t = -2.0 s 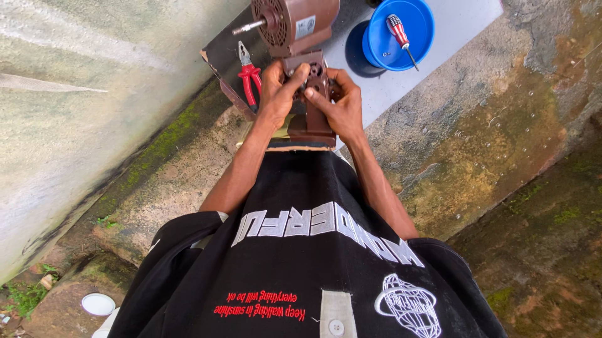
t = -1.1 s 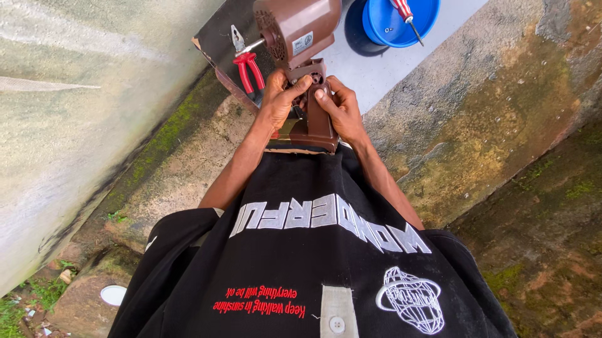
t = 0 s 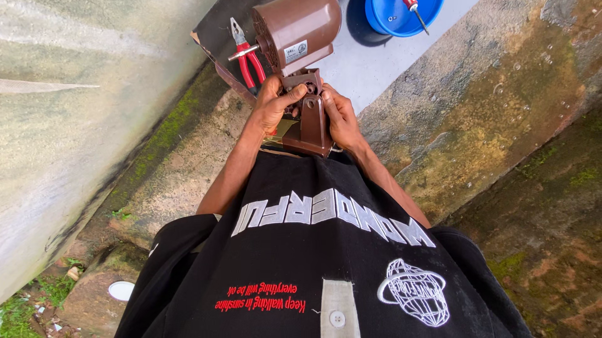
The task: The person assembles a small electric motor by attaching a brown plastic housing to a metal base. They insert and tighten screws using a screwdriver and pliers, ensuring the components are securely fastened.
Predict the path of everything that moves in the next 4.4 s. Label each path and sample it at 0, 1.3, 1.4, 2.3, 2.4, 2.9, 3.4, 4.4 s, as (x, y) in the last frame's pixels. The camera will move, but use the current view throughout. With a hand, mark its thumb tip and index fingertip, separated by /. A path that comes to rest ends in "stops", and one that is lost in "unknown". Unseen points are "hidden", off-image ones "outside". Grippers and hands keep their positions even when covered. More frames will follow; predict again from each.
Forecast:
brown fan motor: (297, 33) (304, 40) (302, 41) (279, 46) (275, 45) (281, 48) (282, 56) (259, 122)
brown and gold fan base: (307, 134) (305, 137) (305, 138) (303, 137) (304, 135) (302, 135) (306, 133) (309, 76)
left hand: (305, 90)/(311, 82) (304, 94)/(307, 82) (304, 93)/(305, 79) (291, 96)/(299, 81) (291, 96)/(296, 81) (293, 101)/(295, 88) (289, 112)/(294, 97) (260, 107)/(259, 81)
right hand: (325, 91)/(305, 93) (326, 96)/(307, 99) (325, 96)/(306, 99) (316, 99)/(299, 92) (316, 99)/(299, 91) (315, 101)/(300, 99) (316, 112)/(307, 101) (317, 130)/(311, 110)

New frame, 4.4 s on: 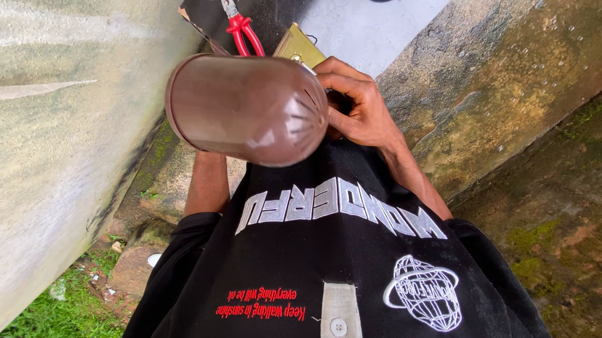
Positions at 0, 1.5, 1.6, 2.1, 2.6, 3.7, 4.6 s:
brown fan motor: (247, 109) (318, 19) (320, 16) (321, 9) (316, 7) (324, 12) (305, 1)
brown and gold fan base: (299, 49) (300, 117) (300, 117) (298, 119) (299, 121) stops
metal pivot bolt: hidden hidden hidden hidden hidden (338, 56) outside
left hand: (247, 91)/(244, 60) (303, 79)/(297, 55) (303, 77)/(296, 51) (312, 66)/(299, 45) (314, 61)/(307, 41) (317, 68)/(311, 52) (309, 64)/(304, 53)
right hand: (313, 113)/(305, 91) (322, 73)/(309, 70) (323, 73)/(308, 71) (308, 86)/(307, 55) (309, 77)/(305, 58) (353, 38)/(324, 40) (365, 5)/(361, 3)

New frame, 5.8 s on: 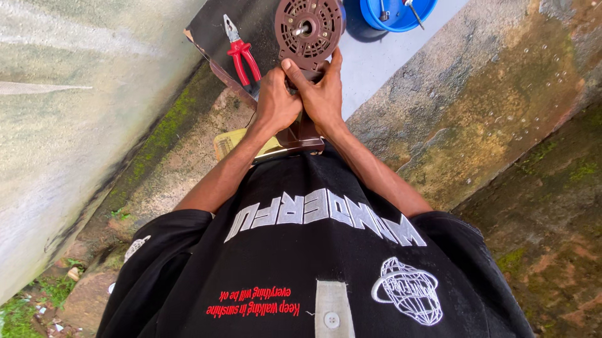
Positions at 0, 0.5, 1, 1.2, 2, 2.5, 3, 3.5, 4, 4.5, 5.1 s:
brown fan motor: (309, 30) (304, 29) (301, 30) (291, 34) (327, 27) (352, 24) (369, 12) (377, 13) (369, 20) (366, 21) (365, 23)
brown and gold fan base: (292, 142) (289, 144) (289, 144) (289, 142) (275, 142) (268, 135) (274, 118) (295, 125) stops
left hand: (304, 87)/(299, 73) (305, 89)/(298, 79) (314, 94)/(308, 81) (307, 105)/(308, 90) (303, 132)/(307, 117) (309, 115)/(305, 88) (315, 85)/(306, 46) (323, 88)/(299, 43) (323, 83)/(303, 48) (324, 80)/(303, 45) (315, 50)/(311, 53)
right hand: (286, 66)/(334, 40) (291, 75)/(331, 50) (289, 75)/(311, 54) (288, 78)/(315, 48) (306, 72)/(314, 59) (318, 77)/(317, 52) (320, 66)/(336, 22) (329, 60)/(343, 24) (328, 71)/(339, 31) (326, 71)/(335, 32) (323, 73)/(332, 30)

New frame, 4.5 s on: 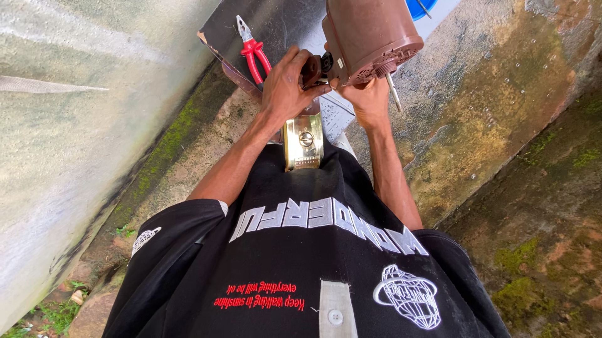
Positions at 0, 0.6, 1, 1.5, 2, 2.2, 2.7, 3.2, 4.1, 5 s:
brown fan motor: (373, 38) (372, 40) (362, 40) (361, 37) (344, 40) (340, 43) (335, 40) (330, 42) (328, 41) (323, 29)
brown and gold fan base: (303, 134) (303, 137) (303, 137) (304, 137) (302, 137) (304, 135) (304, 135) (305, 135) (310, 138) (324, 125)
left hand: (331, 93)/(310, 60) (323, 65)/(318, 67) (316, 64)/(318, 66) (316, 62)/(316, 67) (310, 67)/(313, 69) (306, 65)/(311, 62) (304, 66)/(309, 64) (304, 69)/(307, 65) (326, 95)/(307, 51) (326, 67)/(318, 75)
right hand: (334, 86)/(342, 48) (332, 88)/(340, 47) (332, 89)/(340, 63) (329, 85)/(334, 53) (320, 89)/(329, 61) (315, 91)/(322, 65) (313, 91)/(328, 55) (309, 90)/(321, 59) (309, 85)/(321, 61) (326, 68)/(347, 33)

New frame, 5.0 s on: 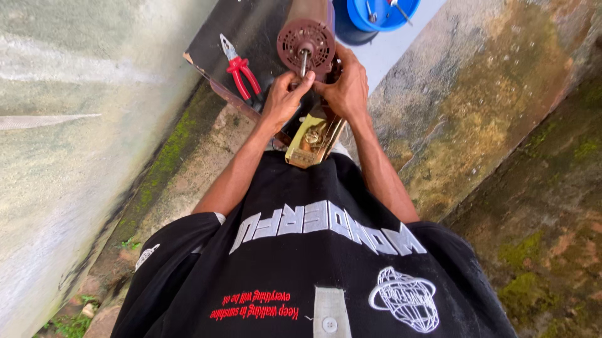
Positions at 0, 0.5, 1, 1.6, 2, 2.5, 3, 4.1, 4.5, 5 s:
brown fan motor: (307, 39) (279, 39) (278, 44) (276, 49) (277, 49) (280, 48) (283, 48) (285, 46) (282, 42) (288, 33)
brown and gold fan base: (315, 134) (314, 128) (298, 126) (300, 129) (300, 128) (296, 130) (297, 129) (300, 131) (308, 123) (311, 119)
left hand: (313, 77)/(307, 84) (303, 74)/(301, 70) (294, 77)/(293, 77) (288, 76)/(290, 75) (287, 76)/(287, 77) (289, 74)/(290, 74) (291, 72)/(291, 73) (292, 71)/(293, 72) (293, 74)/(293, 86) (294, 80)/(291, 86)
right hand: (312, 79)/(331, 42) (304, 77)/(313, 42) (298, 94)/(309, 60) (295, 102)/(305, 62) (291, 102)/(304, 71) (291, 99)/(303, 74) (293, 97)/(308, 82) (295, 91)/(309, 78) (316, 58)/(325, 54) (362, 11)/(367, 7)

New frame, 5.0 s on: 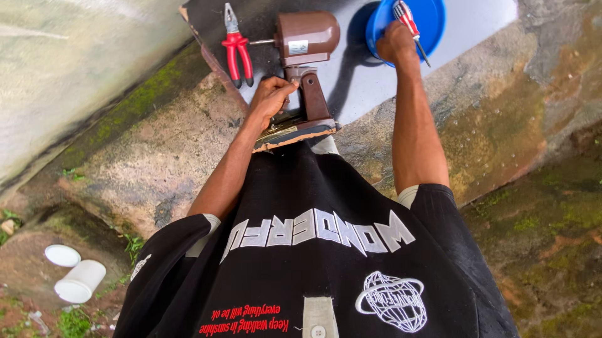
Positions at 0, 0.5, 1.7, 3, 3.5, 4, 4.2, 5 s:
metal pivot bolt: hidden hidden (343, 70) (309, 78) (310, 78) (319, 78) (319, 78) hidden
brown plastic knob: hidden (291, 96) (304, 89) hidden hidden hidden hidden hidden
small metal nut: hidden hidden (388, 42) (388, 42) (388, 42) (363, 56) (352, 62) (302, 90)
left hand: (296, 85)/(291, 89) (289, 92)/(294, 84) (307, 85)/(313, 76) (296, 85)/(295, 84) (306, 85)/(297, 93) (313, 92)/(307, 96) (306, 97)/(301, 101) (306, 79)/(307, 75)
right hand: (381, 34)/(387, 31) (385, 36)/(372, 32) (346, 76)/(346, 62) (311, 85)/(305, 70) (314, 83)/(315, 68) (405, 32)/(406, 28) (402, 15)/(401, 26) (304, 76)/(303, 71)

